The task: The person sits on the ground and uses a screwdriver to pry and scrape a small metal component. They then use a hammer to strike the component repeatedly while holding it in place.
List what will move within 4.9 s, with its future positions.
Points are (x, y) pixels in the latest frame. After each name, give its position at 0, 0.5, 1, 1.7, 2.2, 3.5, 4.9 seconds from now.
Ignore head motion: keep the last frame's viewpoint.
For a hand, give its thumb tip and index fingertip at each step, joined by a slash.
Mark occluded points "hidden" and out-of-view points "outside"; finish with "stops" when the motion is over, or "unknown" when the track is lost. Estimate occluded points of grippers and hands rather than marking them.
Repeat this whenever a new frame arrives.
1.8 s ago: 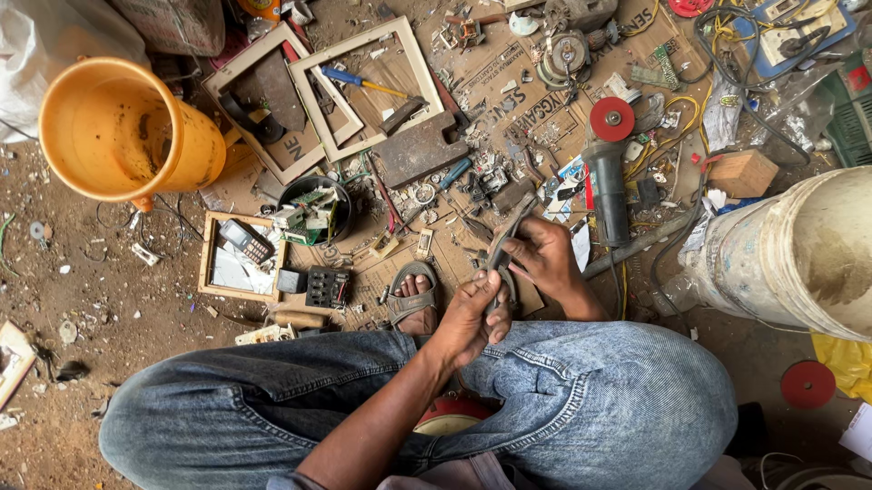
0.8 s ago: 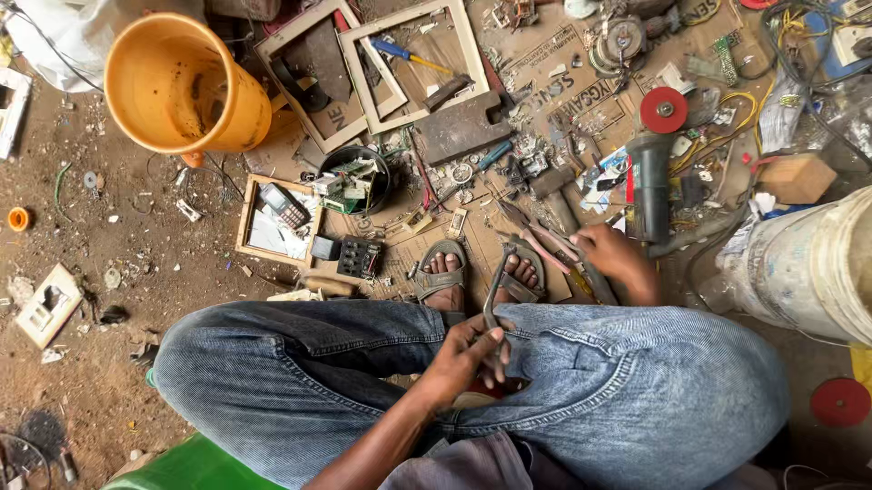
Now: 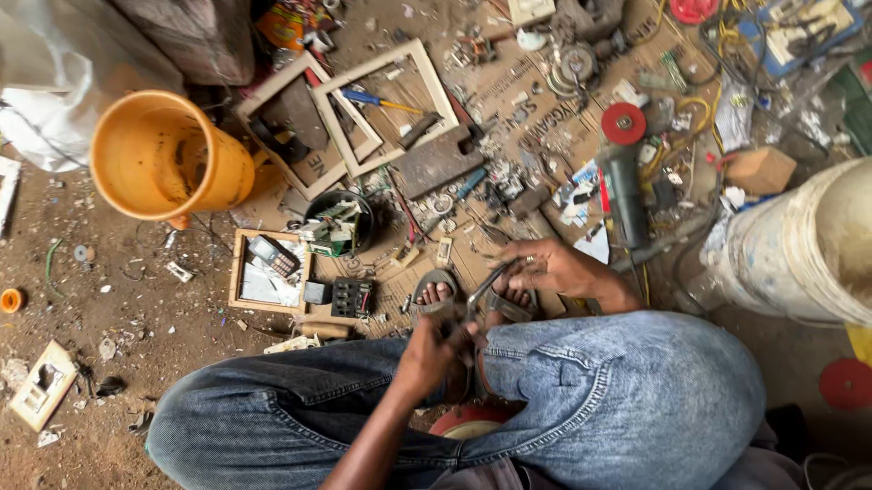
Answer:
curved dark metal strip: (484, 283) (511, 271) (511, 270) (514, 273) hidden hidden hidden
left hand: (475, 329)/(475, 327) (485, 306)/(475, 288) (486, 290)/(482, 273) (522, 269)/(514, 253) (479, 302)/(476, 286) (433, 298)/(422, 276) (443, 257)/(466, 265)
right hand: (514, 288)/(496, 268) (549, 272)/(548, 258) (558, 268)/(562, 263) (542, 287)/(532, 279) (610, 278)/(602, 272) (586, 259)/(581, 253) (500, 209)/(482, 194)

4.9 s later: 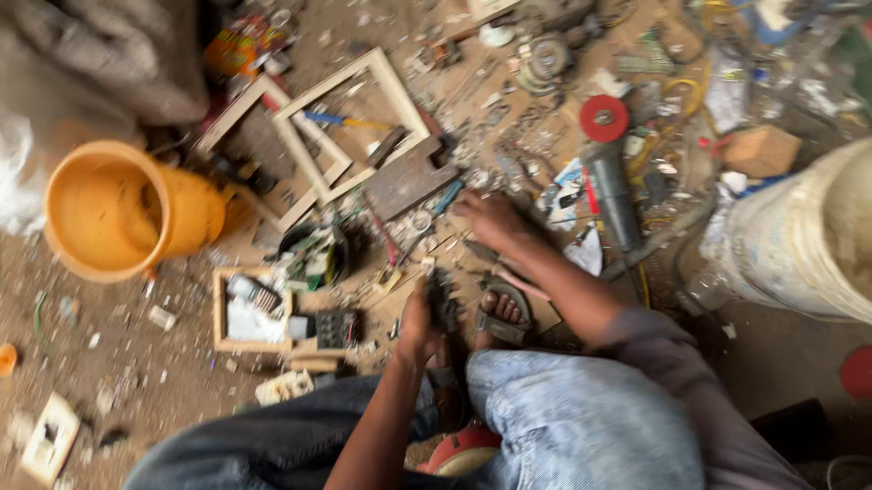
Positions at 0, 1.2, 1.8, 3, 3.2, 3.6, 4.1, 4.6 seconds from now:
small grey metal switch component: (441, 299) (453, 276) (465, 292) (381, 382) (371, 415) (391, 420) (396, 435) (402, 439)
short screwdriver with dark handle: hidden hidden hidden hidden (484, 266) (417, 421) stops
left hand: (422, 276)/(447, 281) (431, 260)/(472, 263) (438, 265)/(474, 274) (343, 343)/(395, 369) (343, 364)/(381, 400) (363, 381)/(409, 391) (362, 393)/(411, 393) (375, 394)/(415, 397)
right hand: (476, 217)/(456, 203) (495, 289)/(488, 262) (504, 269)/(496, 251) (474, 288)/(472, 270) (477, 281)/(470, 260) (440, 445)/(413, 399) (429, 449)/(409, 402) (435, 456)/(402, 408)

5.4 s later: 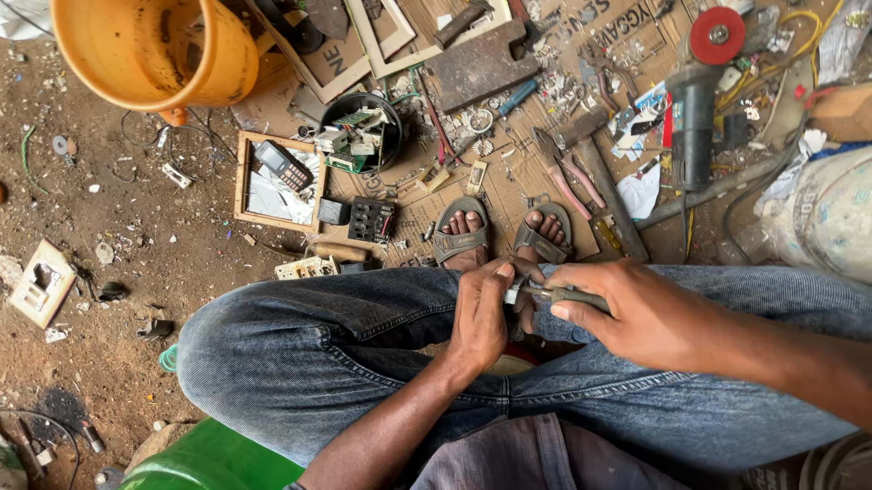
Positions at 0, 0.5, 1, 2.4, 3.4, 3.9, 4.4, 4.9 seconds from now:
small grey metal switch component: (518, 297) (511, 304) (517, 310) (518, 292) (544, 237) (549, 260) (556, 283) (547, 302)
short screwdriver with dark handle: (561, 294) (545, 301) (553, 303) (560, 289) (646, 210) (628, 252) (621, 258) (605, 262)
left hand: (504, 264)/(540, 284) (494, 276)/(526, 293) (501, 283)/(521, 290) (509, 289)/(530, 270) (563, 271)/(528, 189) (563, 272)/(552, 220) (523, 255)/(581, 253) (527, 249)/(579, 301)
right hand: (550, 311)/(544, 285) (531, 317)/(524, 292) (546, 323)/(568, 311) (572, 301)/(589, 301) (616, 234)/(633, 225) (590, 289)/(565, 232) (594, 294)/(569, 238) (584, 290)/(555, 238)

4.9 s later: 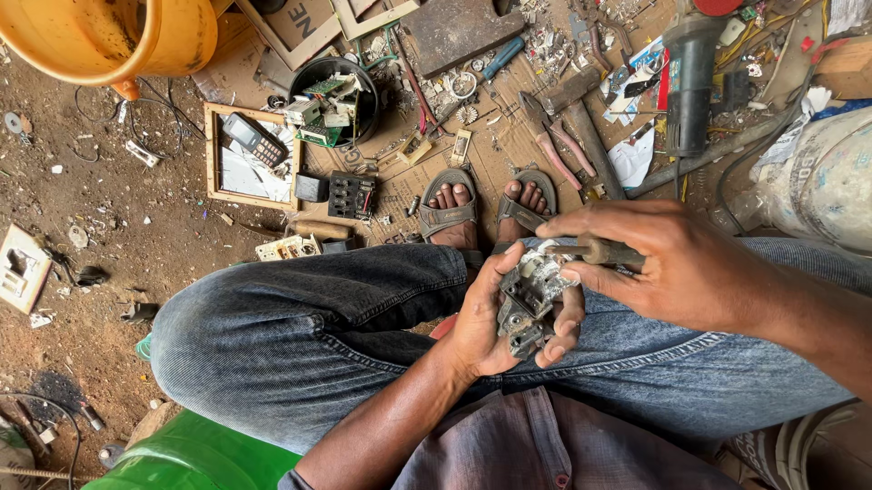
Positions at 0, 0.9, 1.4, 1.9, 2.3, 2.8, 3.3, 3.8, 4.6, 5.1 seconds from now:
small grey metal switch component: (533, 297) (523, 271) (534, 265) (523, 254) (487, 234) (491, 224) (510, 227) (511, 233) (515, 242) (541, 271)
short screwdriver with dark handle: (593, 250) (577, 247) (572, 255) (613, 116) (518, 162) stops
long screwdriver with blue handle: (488, 72) (488, 72) (488, 72) (488, 72) (488, 72) (535, 100) (674, 220) (651, 239) (627, 269) (668, 235)
left hand: (511, 241)/(567, 295) (472, 225)/(547, 211) (550, 304)/(559, 229) (543, 286)/(529, 226) (495, 241)/(493, 211) (487, 232)/(478, 208) (510, 244)/(504, 207) (509, 248)/(498, 207) (510, 265)/(500, 215) (532, 283)/(532, 241)
right hand: (572, 283)/(540, 229) (602, 280)/(563, 251) (609, 285)/(555, 257) (603, 139)/(590, 116) (509, 120)/(499, 108) (557, 120)/(541, 90) (714, 253)/(679, 206) (724, 273)/(652, 235) (706, 303)/(648, 265) (732, 254)/(684, 219)

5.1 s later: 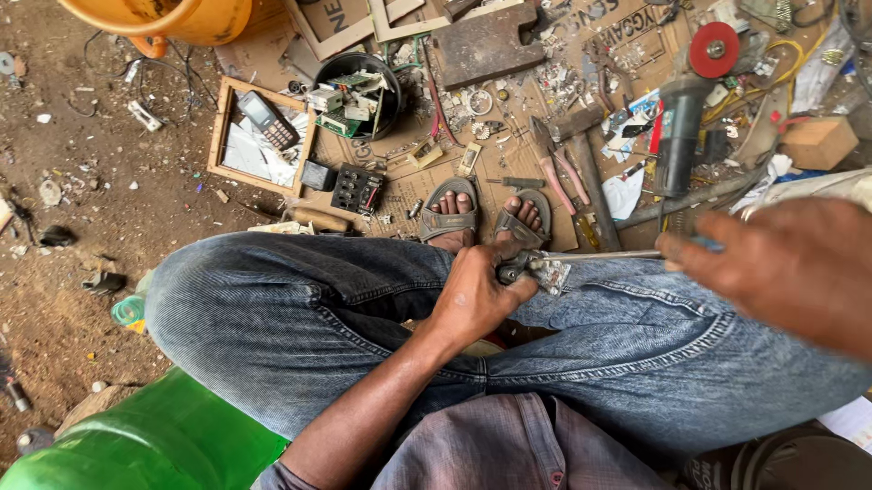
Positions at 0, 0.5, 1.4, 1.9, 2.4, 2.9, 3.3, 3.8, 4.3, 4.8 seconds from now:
small grey metal switch component: (534, 272) (547, 298) (522, 243) (518, 243) (521, 256) (515, 240) (513, 238) (513, 239) (507, 239) (493, 228)
long screwdriver with blue handle: (654, 253) (641, 271) (654, 267) (638, 250) (637, 256) (633, 276) (616, 285) (606, 285) (594, 286) (563, 300)
left hand: (525, 282)/(528, 244) (539, 314)/(557, 270) (520, 252)/(508, 222) (514, 265)/(522, 225) (523, 268)/(538, 233) (489, 203)/(532, 198) (487, 205)/(525, 198) (487, 208)/(525, 196) (489, 212)/(521, 202) (468, 202)/(500, 194)
right hand: (710, 276)/(669, 241) (711, 239)/(688, 224) (720, 318)/(657, 266) (687, 288)/(642, 250) (686, 286)/(647, 253) (691, 323)/(639, 278) (656, 338)/(619, 276) (646, 336)/(616, 281) (623, 335)/(595, 276) (574, 343)/(568, 295)

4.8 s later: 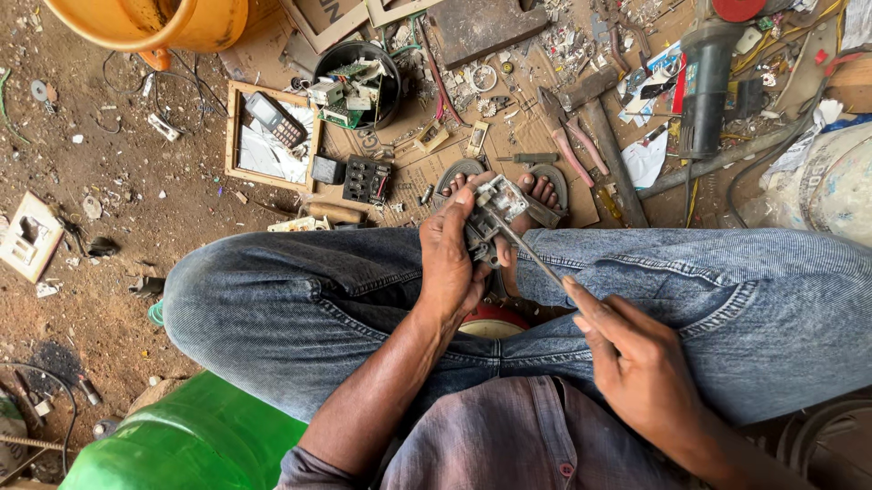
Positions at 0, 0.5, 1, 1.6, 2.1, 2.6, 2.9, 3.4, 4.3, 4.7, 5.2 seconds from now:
small grey metal switch component: (492, 215) (482, 206) (480, 206) (506, 220) (543, 220) (512, 211) (522, 221) (489, 211) (521, 164) (514, 187) (515, 197)
long screwdriver with blue handle: (560, 283) (536, 280) (536, 270) (589, 254) (579, 231) outside outside outside (568, 110) (534, 140) (510, 146)
left hand: (463, 190)/(497, 180) (451, 186)/(478, 175) (448, 188)/(481, 190) (480, 204)/(499, 186) (521, 205)/(527, 185) (488, 195)/(517, 171) (504, 204)/(520, 179) (487, 204)/(487, 175) (510, 164)/(497, 125) (493, 185)/(495, 148) (488, 188)/(496, 156)
right hand: (581, 326)/(570, 278) (547, 314)/(543, 279) (540, 308)/(536, 275) (550, 251)/(578, 228) (564, 216)/(578, 201) outside outside outside (548, 197)/(520, 93) (526, 222)/(527, 116) (507, 227)/(518, 134)

